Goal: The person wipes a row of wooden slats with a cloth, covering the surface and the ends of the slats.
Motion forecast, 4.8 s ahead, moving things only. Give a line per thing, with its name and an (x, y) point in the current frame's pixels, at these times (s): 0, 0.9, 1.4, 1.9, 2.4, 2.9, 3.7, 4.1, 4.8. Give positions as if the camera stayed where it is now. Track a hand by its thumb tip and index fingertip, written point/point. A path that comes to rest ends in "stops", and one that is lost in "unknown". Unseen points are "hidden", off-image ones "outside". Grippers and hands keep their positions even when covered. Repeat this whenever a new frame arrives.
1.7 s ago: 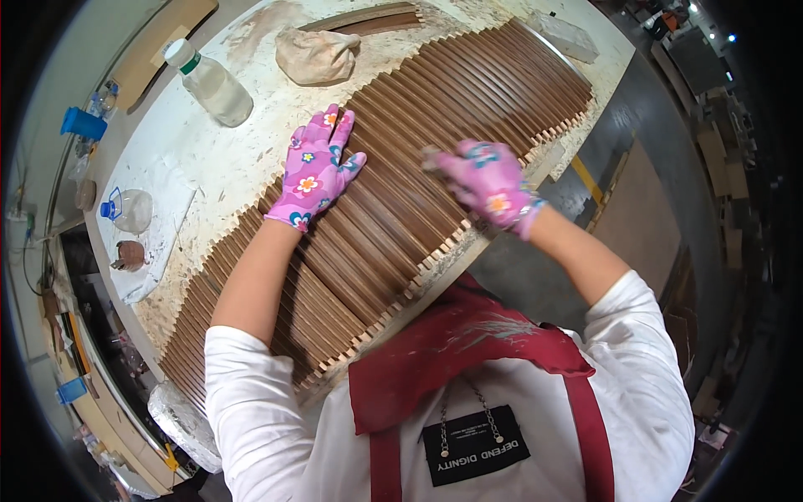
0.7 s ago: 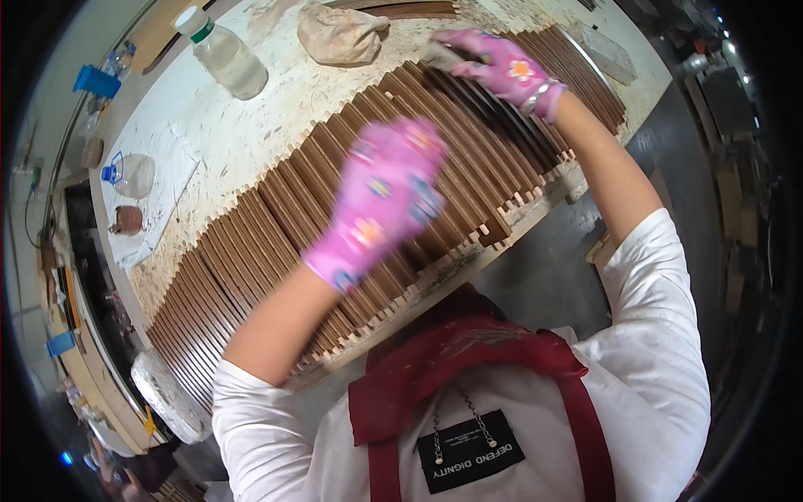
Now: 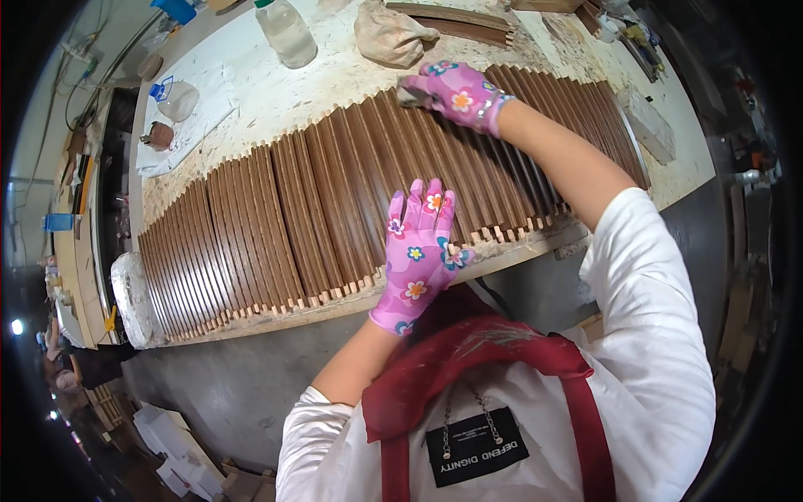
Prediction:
small grey sanding block: (410, 95) (479, 222) (461, 126) (501, 162) (354, 161) (340, 188) (314, 242) (273, 135) (277, 196)
left hand: (466, 251)/(445, 191) (465, 251)/(433, 193) (482, 237)/(482, 198) (396, 244)/(358, 185) (345, 286)/(310, 226) (348, 283)/(308, 226) (312, 295)/(265, 249) (337, 306)/(288, 262) (338, 297)/(308, 259)
right hand: (424, 109)/(402, 93) (490, 209)/(460, 193) (472, 119)/(451, 113) (519, 177)/(495, 143) (371, 164)/(356, 156) (354, 187)/(337, 176) (311, 220)/(292, 223) (284, 140)/(265, 125) (281, 191)/(277, 185)

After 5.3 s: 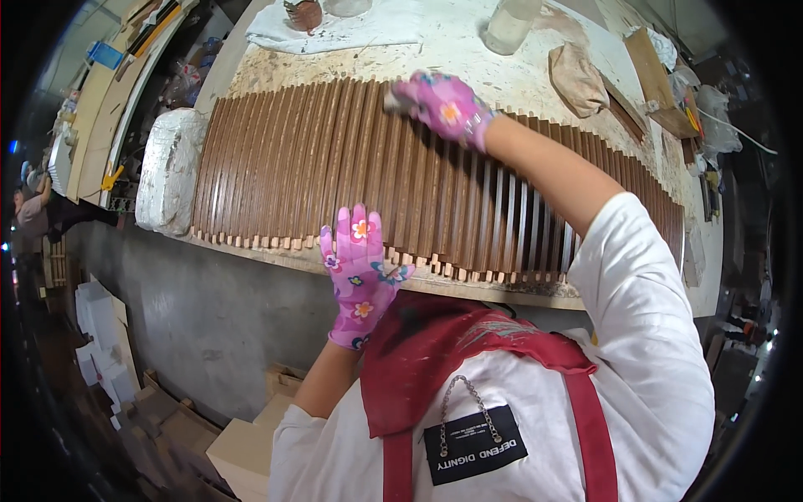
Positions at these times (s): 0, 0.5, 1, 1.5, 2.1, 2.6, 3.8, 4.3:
small grey sanding block: (395, 100) (397, 167) (331, 188) (379, 90) (361, 202) (313, 155) (311, 168) (340, 77)
left hand: (409, 265)/(372, 213) (408, 263)/(369, 212) (352, 243)/(305, 185) (361, 251)/(324, 188) (355, 255)/(316, 191) (328, 263)/(303, 202) (299, 253)/(265, 200) (317, 254)/(320, 216)
right hand: (415, 109)/(397, 100) (415, 165)/(396, 153) (358, 181)/(336, 167) (392, 101)/(371, 84) (372, 178)/(344, 173) (330, 147)/(305, 136) (327, 159)/(302, 144) (342, 93)/(340, 71)

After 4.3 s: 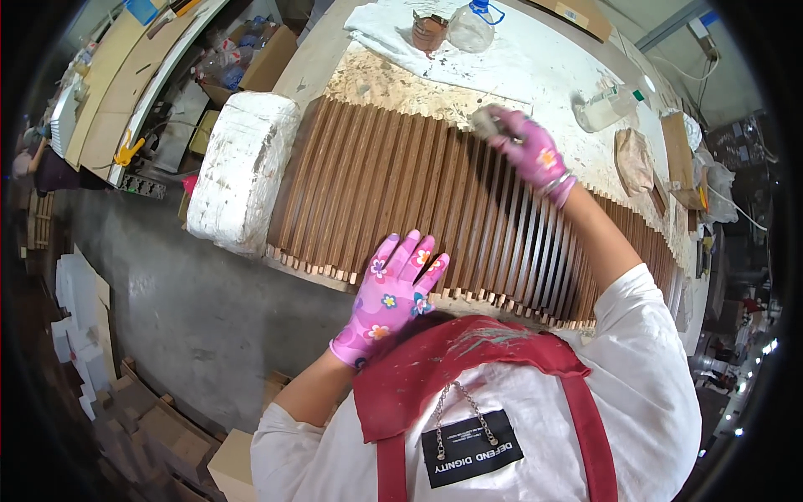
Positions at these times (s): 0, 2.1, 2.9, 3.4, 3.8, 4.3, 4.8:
small grey sanding block: (484, 122) (451, 168) (375, 86) (370, 102) (374, 78) (351, 86) (372, 88)
left hand: (428, 293)/(443, 258) (430, 287)/(448, 255) (372, 257)/(349, 207) (346, 257)/(318, 215) (340, 257)/(325, 221) unknown
right hand: (485, 140)/(483, 115) (470, 176)/(453, 156) (374, 95)/(370, 90) (370, 114)/(356, 103) (379, 88)/(364, 75) (358, 99)/(349, 95) (370, 96)/(366, 76)

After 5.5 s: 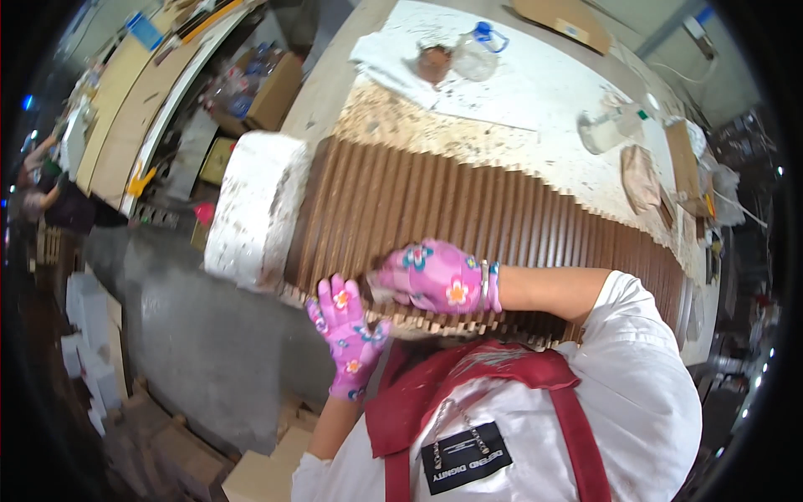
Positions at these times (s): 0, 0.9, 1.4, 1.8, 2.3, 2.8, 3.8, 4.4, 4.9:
small grey sanding block: (379, 286) (491, 94) stops
stained beige cloth: (640, 179) (640, 179) (630, 178) (576, 214) (373, 213) (329, 148) (358, 117) (349, 167) (347, 150)
left hand: (389, 316)/(350, 280) (365, 314)/(329, 283) (354, 321)/(318, 293) (306, 289)/(273, 262) (345, 277)/(308, 246) (341, 281)/(306, 250) (343, 282)/(310, 249) (361, 304)/(295, 249) (356, 300)/(302, 251)
right hand: (401, 273)/(389, 255) (606, 172)/(607, 158) (633, 176)/(640, 168) (579, 205)/(575, 163) (406, 239)/(375, 219) (359, 156)/(334, 162) (358, 108)/(352, 107) (361, 155)/(346, 141) (369, 143)/(348, 165)

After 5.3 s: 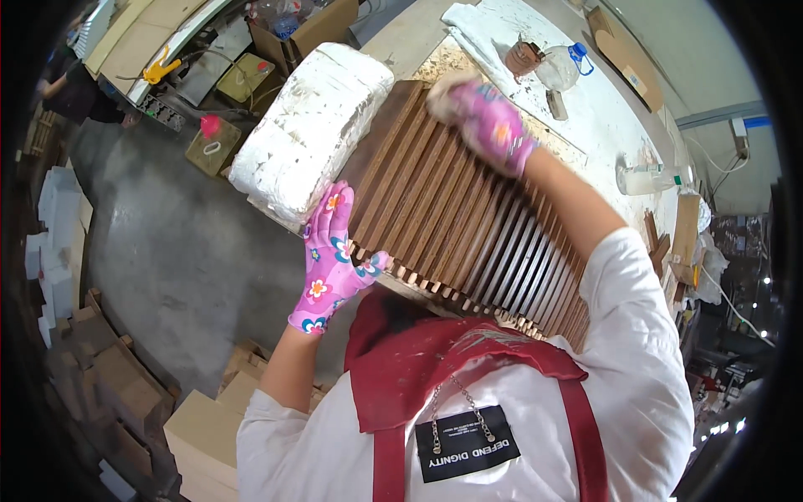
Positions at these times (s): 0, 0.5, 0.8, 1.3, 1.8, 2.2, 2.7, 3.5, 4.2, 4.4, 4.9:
stained beige cloth: (454, 103) (452, 139) (458, 129) (471, 131) (470, 164) (479, 129) (484, 126) (520, 200) (486, 194) (482, 207) (529, 230)
left hand: (385, 254)/(344, 191) (405, 266)/(400, 218) (402, 263)/(403, 220) (411, 264)/(412, 225) (421, 277)/(422, 232) (424, 272)/(425, 230) (414, 270)/(420, 231) (453, 146)/(467, 108) (490, 145)/(477, 133) (491, 145)/(480, 131) (534, 155)/(538, 136)
right hand: (453, 108)/(442, 108) (457, 172)/(436, 149) (456, 167)/(442, 148) (461, 151)/(443, 140) (466, 169)/(456, 158) (469, 148)/(456, 136) (467, 129)/(460, 131) (510, 216)/(513, 192) (460, 215)/(457, 197) (454, 225)/(450, 204) (567, 179)/(544, 168)

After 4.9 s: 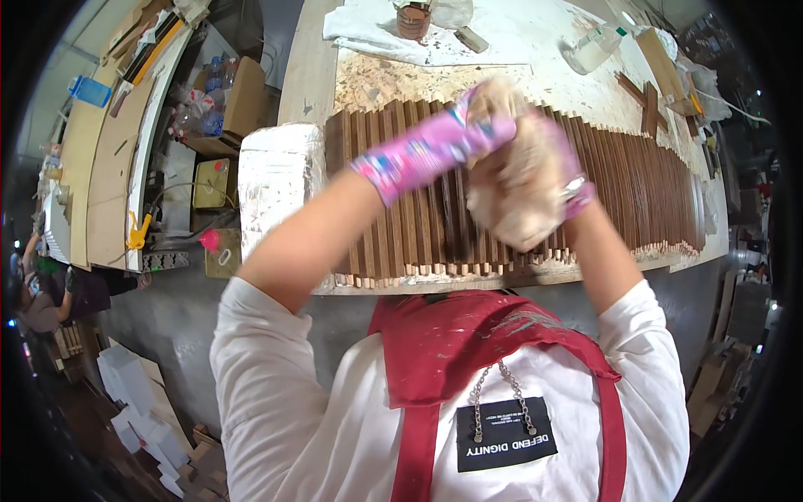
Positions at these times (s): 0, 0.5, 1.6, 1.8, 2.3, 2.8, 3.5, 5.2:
stained beige cloth: (517, 176) (437, 149) (364, 85) (390, 72) (349, 58) (390, 100) (359, 114) (452, 149)
left hand: (477, 108)/(474, 82) (455, 189)/(467, 159) (401, 92)/(410, 86) (416, 98)/(424, 89) (411, 75)/(407, 64) (383, 117)/(408, 103) (377, 157)/(379, 149) (506, 191)/(513, 175)
right hand: (523, 108)/(498, 108) (407, 264)/(398, 217) (402, 272)/(395, 209) (403, 267)/(398, 206) (400, 266)/(396, 207) (403, 263)/(398, 206) (402, 262)/(393, 214) (413, 272)/(403, 220)

